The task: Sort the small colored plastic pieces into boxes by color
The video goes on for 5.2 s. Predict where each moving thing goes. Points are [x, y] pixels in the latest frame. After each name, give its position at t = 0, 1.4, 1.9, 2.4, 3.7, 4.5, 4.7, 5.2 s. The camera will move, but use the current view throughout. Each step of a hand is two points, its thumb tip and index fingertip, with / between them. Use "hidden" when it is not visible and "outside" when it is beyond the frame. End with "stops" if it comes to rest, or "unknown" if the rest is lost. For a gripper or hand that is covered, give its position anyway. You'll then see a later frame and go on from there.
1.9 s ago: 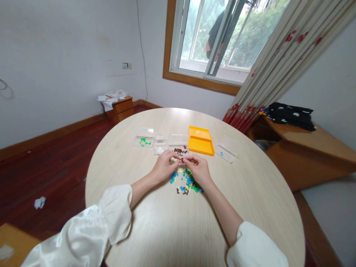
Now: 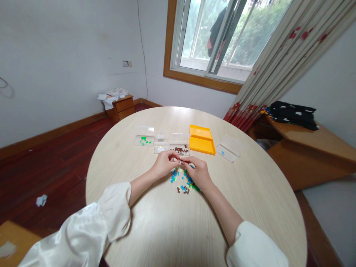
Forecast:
small brown plastic piece: [180, 160] [181, 159] [181, 157] [182, 158] [182, 159] [182, 158] [183, 155] [183, 145]
left hand: [179, 162]/[180, 161] [182, 162]/[180, 160] [181, 160]/[181, 159] [183, 159]/[182, 157] [183, 161]/[182, 159] [184, 160]/[179, 158] [183, 156]/[178, 156] [169, 141]/[168, 148]
right hand: [182, 162]/[178, 161] [183, 162]/[178, 159] [182, 160]/[180, 157] [183, 160]/[180, 156] [183, 160]/[181, 161] [183, 159]/[181, 161] [183, 154]/[181, 157] [184, 145]/[181, 144]

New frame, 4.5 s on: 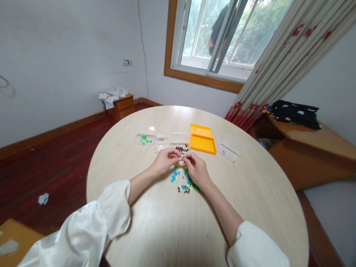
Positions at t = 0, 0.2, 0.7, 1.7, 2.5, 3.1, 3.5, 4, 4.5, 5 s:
small brown plastic piece: [183, 158] [184, 155] [184, 145] hidden hidden hidden hidden hidden hidden hidden
left hand: [184, 160]/[180, 158] [183, 155]/[179, 155] [169, 140]/[169, 148] [178, 178]/[181, 182] [178, 191]/[183, 192] [175, 181]/[181, 184] [177, 187]/[179, 188] [175, 185]/[178, 188] [180, 190]/[182, 193] [177, 192]/[181, 194]
right hand: [183, 158]/[182, 161] [184, 154]/[182, 157] [185, 144]/[181, 143] [196, 183]/[194, 183] [195, 177]/[196, 175] [194, 178]/[194, 177] [190, 186]/[190, 187] [190, 193]/[185, 192] [190, 193]/[187, 198] [188, 194]/[183, 195]

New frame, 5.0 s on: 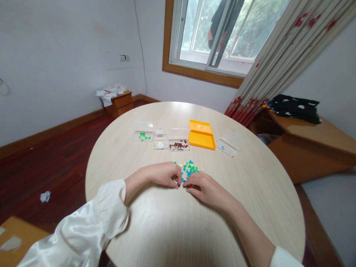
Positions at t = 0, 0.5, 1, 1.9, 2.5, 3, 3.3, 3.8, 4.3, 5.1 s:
handful of brown plastic pieces: [183, 185] hidden hidden [186, 169] [183, 170] [173, 147] [176, 145] [178, 145] hidden hidden
small brown plastic piece: hidden hidden hidden hidden hidden hidden hidden hidden [162, 168] [170, 151]
left hand: [176, 188]/[180, 189] [178, 184]/[181, 187] [180, 180]/[182, 181] [188, 168]/[188, 169] [184, 166]/[189, 167] [169, 139]/[178, 142] [165, 130]/[175, 134] [161, 129]/[173, 129] [166, 135]/[167, 136] [168, 153]/[171, 155]
right hand: [187, 189]/[182, 190] [186, 189]/[184, 192] [187, 188]/[186, 192] [189, 168]/[186, 169] [189, 167]/[182, 165] [196, 162]/[189, 160] [196, 163]/[188, 160] [196, 163]/[188, 160] [201, 161]/[193, 160] [194, 165]/[188, 167]

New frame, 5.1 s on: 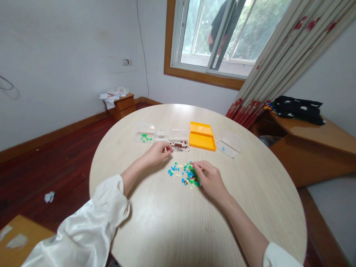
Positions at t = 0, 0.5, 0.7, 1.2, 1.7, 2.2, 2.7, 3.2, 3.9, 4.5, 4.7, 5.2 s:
left hand: [169, 154]/[171, 155] [173, 147]/[176, 147] [177, 158]/[178, 161] [186, 185]/[189, 187] [183, 182]/[186, 186] [185, 179]/[187, 184] [184, 178]/[186, 181] [184, 174]/[187, 176] [182, 184]/[186, 189] [176, 187]/[180, 192] [178, 187]/[184, 193] [177, 186]/[180, 193]
right hand: [194, 165]/[188, 167] [198, 166]/[193, 166] [207, 167]/[201, 168] [201, 175]/[193, 178] [199, 181]/[193, 183] [197, 180]/[193, 182] [196, 180]/[194, 180] [196, 179]/[194, 181] [196, 182]/[194, 184] [195, 183]/[194, 186] [196, 182]/[195, 184] [197, 179]/[190, 180]

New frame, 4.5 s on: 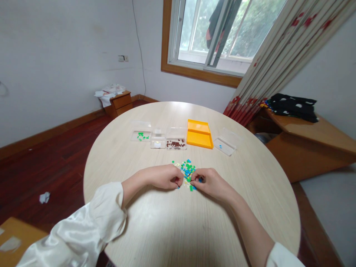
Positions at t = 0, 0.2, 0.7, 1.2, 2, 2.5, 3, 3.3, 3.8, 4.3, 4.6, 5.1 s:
small brown plastic piece: hidden hidden hidden hidden [201, 160] [202, 159] [190, 143] [183, 137] hidden hidden hidden hidden
left hand: [174, 185]/[177, 190] [175, 186]/[181, 192] [174, 185]/[177, 192] [178, 177]/[179, 183] [183, 160]/[180, 160] [183, 158]/[178, 158] [175, 148]/[172, 148] [170, 146]/[169, 145] [172, 150]/[170, 147] [171, 146]/[169, 146] [167, 143]/[168, 144] [170, 144]/[169, 147]
right hand: [192, 182]/[191, 184] [193, 180]/[192, 183] [194, 177]/[187, 178] [192, 176]/[188, 178] [200, 160]/[199, 162] [203, 160]/[202, 161] [189, 143]/[189, 144] [184, 139]/[180, 136] [168, 149]/[166, 148] [172, 147]/[169, 148] [181, 139]/[178, 137] [196, 171]/[198, 172]

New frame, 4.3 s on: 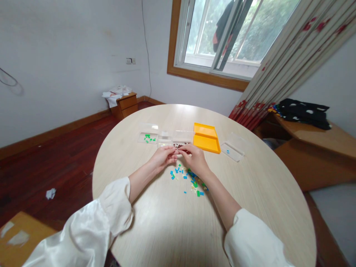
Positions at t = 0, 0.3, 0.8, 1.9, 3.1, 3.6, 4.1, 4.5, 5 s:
clear plastic box with green pieces: [148, 134] [148, 134] [148, 134] [148, 134] [148, 134] [148, 134] [148, 133] [147, 139] [148, 144]
small clear box with white pieces: [165, 140] [165, 140] [165, 140] [165, 140] [165, 140] [165, 140] [165, 140] [165, 145] [168, 148]
left hand: [178, 149]/[177, 149] [175, 146]/[175, 147] [178, 147]/[176, 150] [169, 147]/[171, 150] [157, 137]/[160, 138] [157, 142]/[159, 143] [157, 144]/[158, 144] [159, 146]/[160, 150] [162, 151]/[163, 155]
right hand: [180, 150]/[176, 151] [189, 143]/[185, 141] [203, 176]/[206, 177] [197, 148]/[198, 151] [197, 148]/[197, 150] [196, 140]/[194, 138] [184, 156]/[179, 153] [189, 170]/[186, 169] [189, 170]/[185, 171]

